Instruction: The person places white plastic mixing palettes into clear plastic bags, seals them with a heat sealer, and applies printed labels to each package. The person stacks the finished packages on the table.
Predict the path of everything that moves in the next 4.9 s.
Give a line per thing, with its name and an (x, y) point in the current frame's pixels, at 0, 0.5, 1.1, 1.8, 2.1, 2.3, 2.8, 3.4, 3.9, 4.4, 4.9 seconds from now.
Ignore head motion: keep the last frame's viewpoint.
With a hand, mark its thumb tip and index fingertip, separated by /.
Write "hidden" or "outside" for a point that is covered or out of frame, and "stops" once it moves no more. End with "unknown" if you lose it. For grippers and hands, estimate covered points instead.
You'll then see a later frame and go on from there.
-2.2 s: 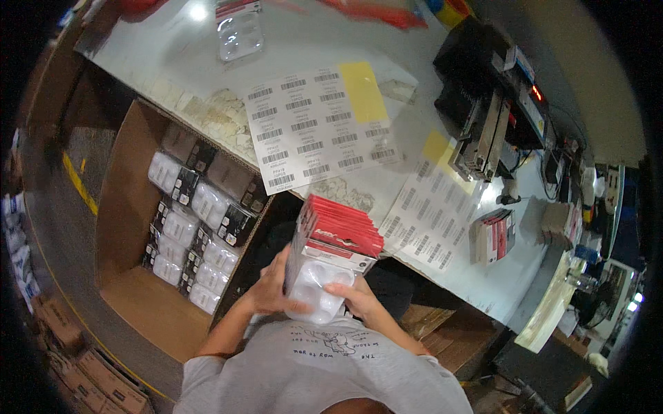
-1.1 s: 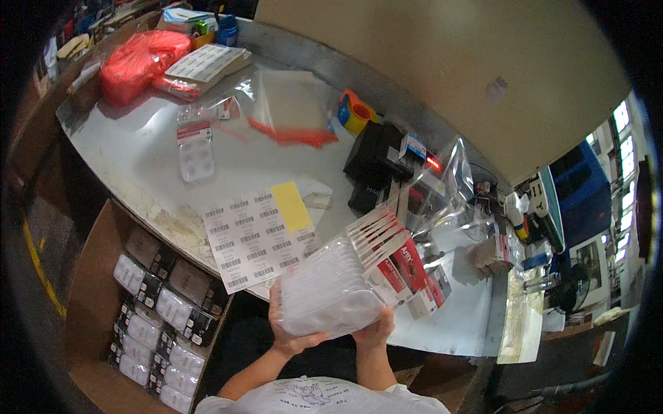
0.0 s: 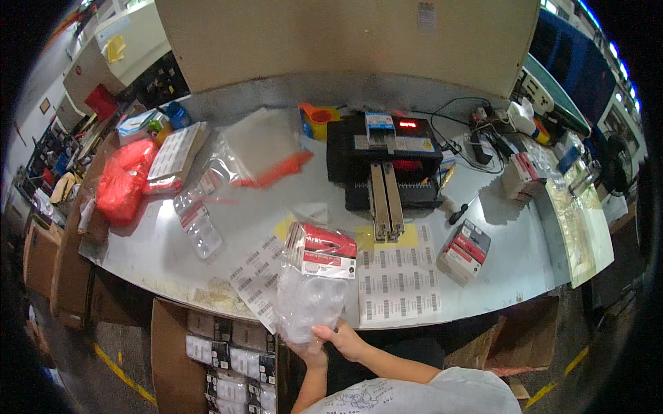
bagged bundle of white palettes with red header cards: (315, 285) (335, 293) (357, 278) (353, 274) (347, 277) (346, 279) (348, 278) (340, 279) (342, 278) stops
thin red peel-off strip: hidden hidden hidden (363, 344) (346, 348) (330, 353) (318, 355) (319, 355) (317, 353) hidden hidden
left hand: (318, 328)/(291, 314) (327, 342)/(295, 329) (344, 346)/(309, 325) (332, 331)/(321, 327) (320, 343)/(316, 343) (320, 346)/(316, 347) (316, 347)/(311, 351) (312, 345)/(308, 349) (312, 344)/(308, 351) (302, 349)/(311, 345) (316, 351)/(318, 350)
right hand: (312, 328)/(312, 311) (352, 345)/(365, 312) (381, 324)/(381, 327) (395, 332)/(401, 325) (370, 335)/(366, 329) (344, 354)/(341, 348) (322, 358)/(323, 351) (332, 362)/(331, 357) (328, 361)/(328, 356) (513, 325)/(516, 314) (392, 331)/(383, 329)

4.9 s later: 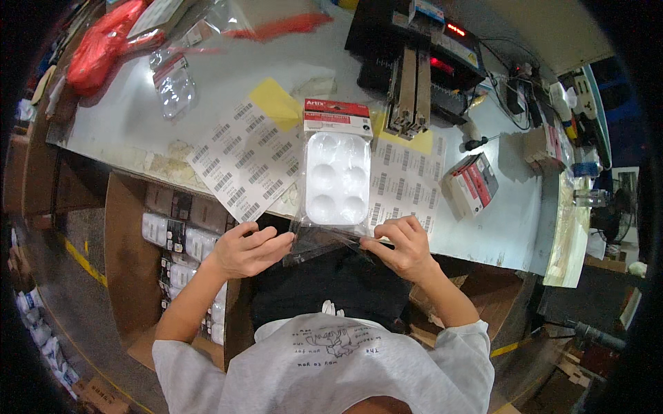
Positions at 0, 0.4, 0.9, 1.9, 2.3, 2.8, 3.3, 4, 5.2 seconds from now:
bagged bundle of white palettes with red header cards: (337, 168) (335, 156) (320, 269) (323, 267) (317, 261) (320, 261) (266, 158) (281, 132) (281, 132)
barcode label sheet with long yellow strip: (406, 178) (406, 178) (406, 178) (406, 178) (406, 178) (406, 178) (406, 178) (365, 213) (354, 214)
left hand: (280, 248)/(283, 248) (200, 145)/(204, 145) (238, 301)/(247, 283) (241, 293)/(239, 282) (249, 232)/(252, 245) (285, 262)/(276, 234) (351, 193)/(322, 159) (401, 188)/(404, 170) (404, 180)/(398, 179)
right hand: (375, 246)/(367, 240) (428, 132)/(430, 127) (390, 257)/(388, 251) (406, 261)/(396, 258) (378, 242)/(368, 244) (348, 251)/(351, 238) (279, 243)/(266, 235) (397, 238)/(400, 228) (417, 198)/(414, 181)

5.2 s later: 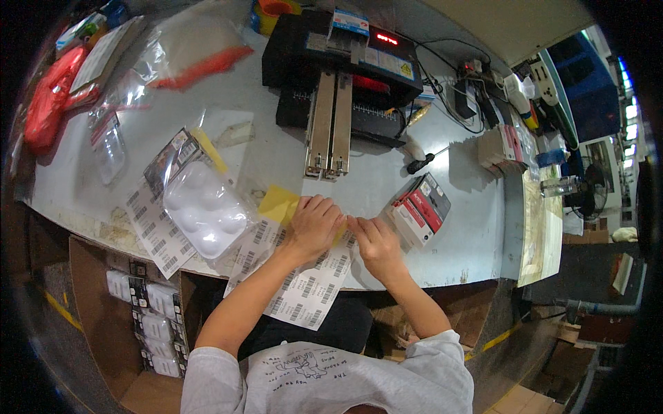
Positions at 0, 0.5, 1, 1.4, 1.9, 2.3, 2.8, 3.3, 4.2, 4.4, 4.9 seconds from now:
bagged bundle of white palettes with red header cards: (197, 199) (197, 199) (197, 199) (200, 197) (222, 192) (119, 279) (143, 317) (136, 318) stops
barcode label sheet with short yellow patch: (161, 223) (161, 223) (161, 223) (161, 223) (161, 223) (161, 223) (161, 223) (161, 223) (224, 197) (233, 199) (275, 197)
barcode label sheet with long yellow strip: (293, 261) (293, 259) (277, 252) (267, 267) (267, 267) (267, 267) (258, 270) (300, 246) (322, 251) (323, 250) (349, 257)
small barcode sticker: (348, 230) (350, 228) (275, 200) (228, 202) (231, 198) hidden hidden hidden hidden hidden hidden
left hand: (341, 219)/(335, 218) (339, 217)/(334, 213) (329, 287)/(337, 277) (208, 250)/(192, 216) (170, 232)/(171, 216) (160, 319)/(115, 300) (139, 316)/(141, 307) (119, 305)/(104, 288) (256, 230)/(233, 199) (273, 228)/(247, 198) (290, 239)/(294, 211)
right hand: (359, 235)/(352, 218) (363, 239)/(359, 233) (292, 190)/(299, 187) (223, 185)/(231, 182) (242, 165)/(256, 151) (194, 331)/(153, 297) (248, 277)/(239, 266) (328, 288)/(333, 255) (335, 285)/(352, 258) (333, 282)/(351, 257) (362, 296)/(380, 275)

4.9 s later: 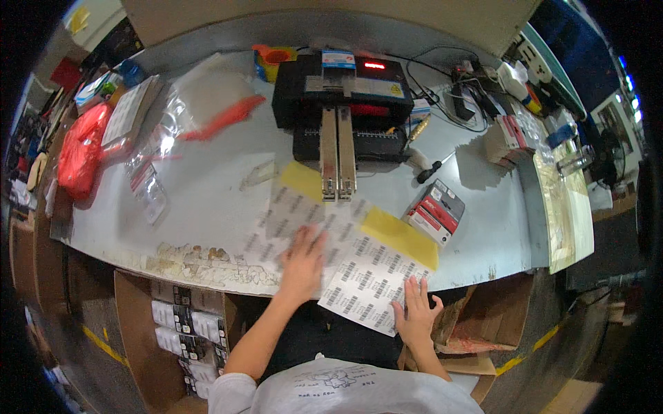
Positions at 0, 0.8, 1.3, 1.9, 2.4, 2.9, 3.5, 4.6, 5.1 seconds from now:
barcode label sheet with short yellow patch: (302, 223) (324, 210) (302, 204) hidden hidden hidden hidden hidden hidden
barcode label sheet with long yellow strip: (377, 269) (362, 275) (344, 240) stops
single packaged palette with red header: (149, 194) (149, 194) (149, 194) (160, 196) (136, 151) (138, 182) (111, 226) stops
empty clear bag with red strip: (157, 147) (157, 147) (157, 147) (157, 147) (157, 147) (157, 147) (157, 147) (160, 162) (178, 96)
left hand: (321, 259)/(322, 234) (327, 247)/(323, 225) (316, 260)/(311, 239) (171, 185)/(141, 174) (141, 174)/(127, 139) (141, 204)/(125, 175) (142, 199)/(125, 178) (168, 182)/(162, 182) (195, 111)/(196, 105)
right hand: (394, 305)/(409, 283) (384, 302)/(391, 277) (368, 253)/(370, 226) (392, 259)/(399, 237) (401, 265)/(399, 246) (402, 267)/(403, 249) (393, 265)/(395, 246) (377, 258)/(380, 244) (386, 263)/(385, 253)

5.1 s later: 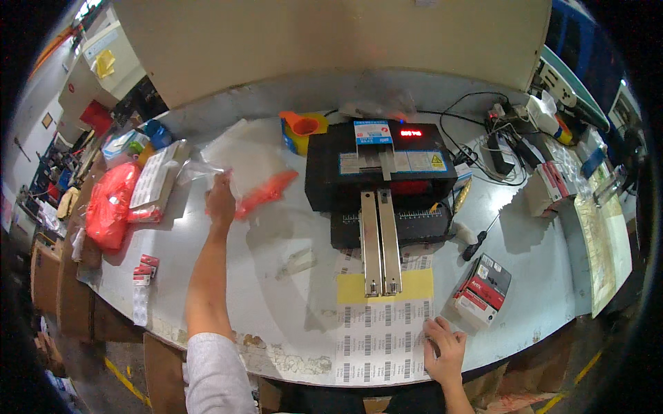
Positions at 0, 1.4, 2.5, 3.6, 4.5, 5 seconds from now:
left hand: (225, 184)/(226, 177) outside outside outside outside outside
right hand: (429, 343)/(429, 334) outside outside outside outside outside

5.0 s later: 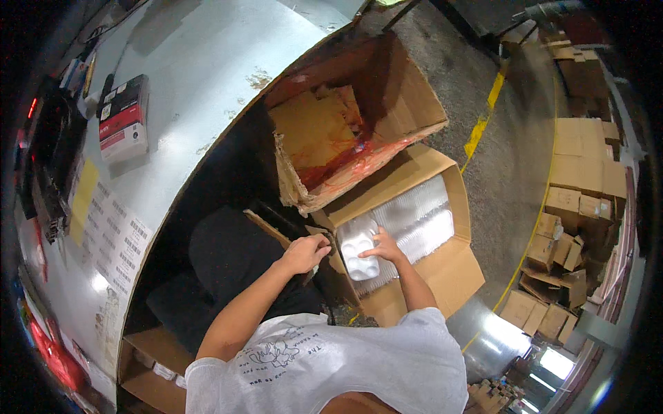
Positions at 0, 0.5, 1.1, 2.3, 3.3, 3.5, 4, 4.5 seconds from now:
stack of white palettes in clear sleeves: (359, 250) (324, 294) (75, 316) (89, 304) (106, 291) stops
stack of white palettes in clear sleeves: (366, 246) (371, 258) (90, 276) (111, 244) (112, 251) stops
left hand: (329, 250)/(325, 246) (331, 346)/(300, 243) (120, 305)/(117, 261) (109, 299)/(110, 272) (90, 311)/(91, 297) (97, 290)/(82, 289) (99, 285)/(101, 287) (87, 291)/(88, 295)
right hand: (361, 257)/(366, 241) (381, 308)/(368, 235) (94, 265)/(77, 236) (121, 234)/(133, 181) (130, 111)/(122, 109) (103, 88)/(92, 85) (118, 75)/(109, 68) (143, 140)/(135, 80)

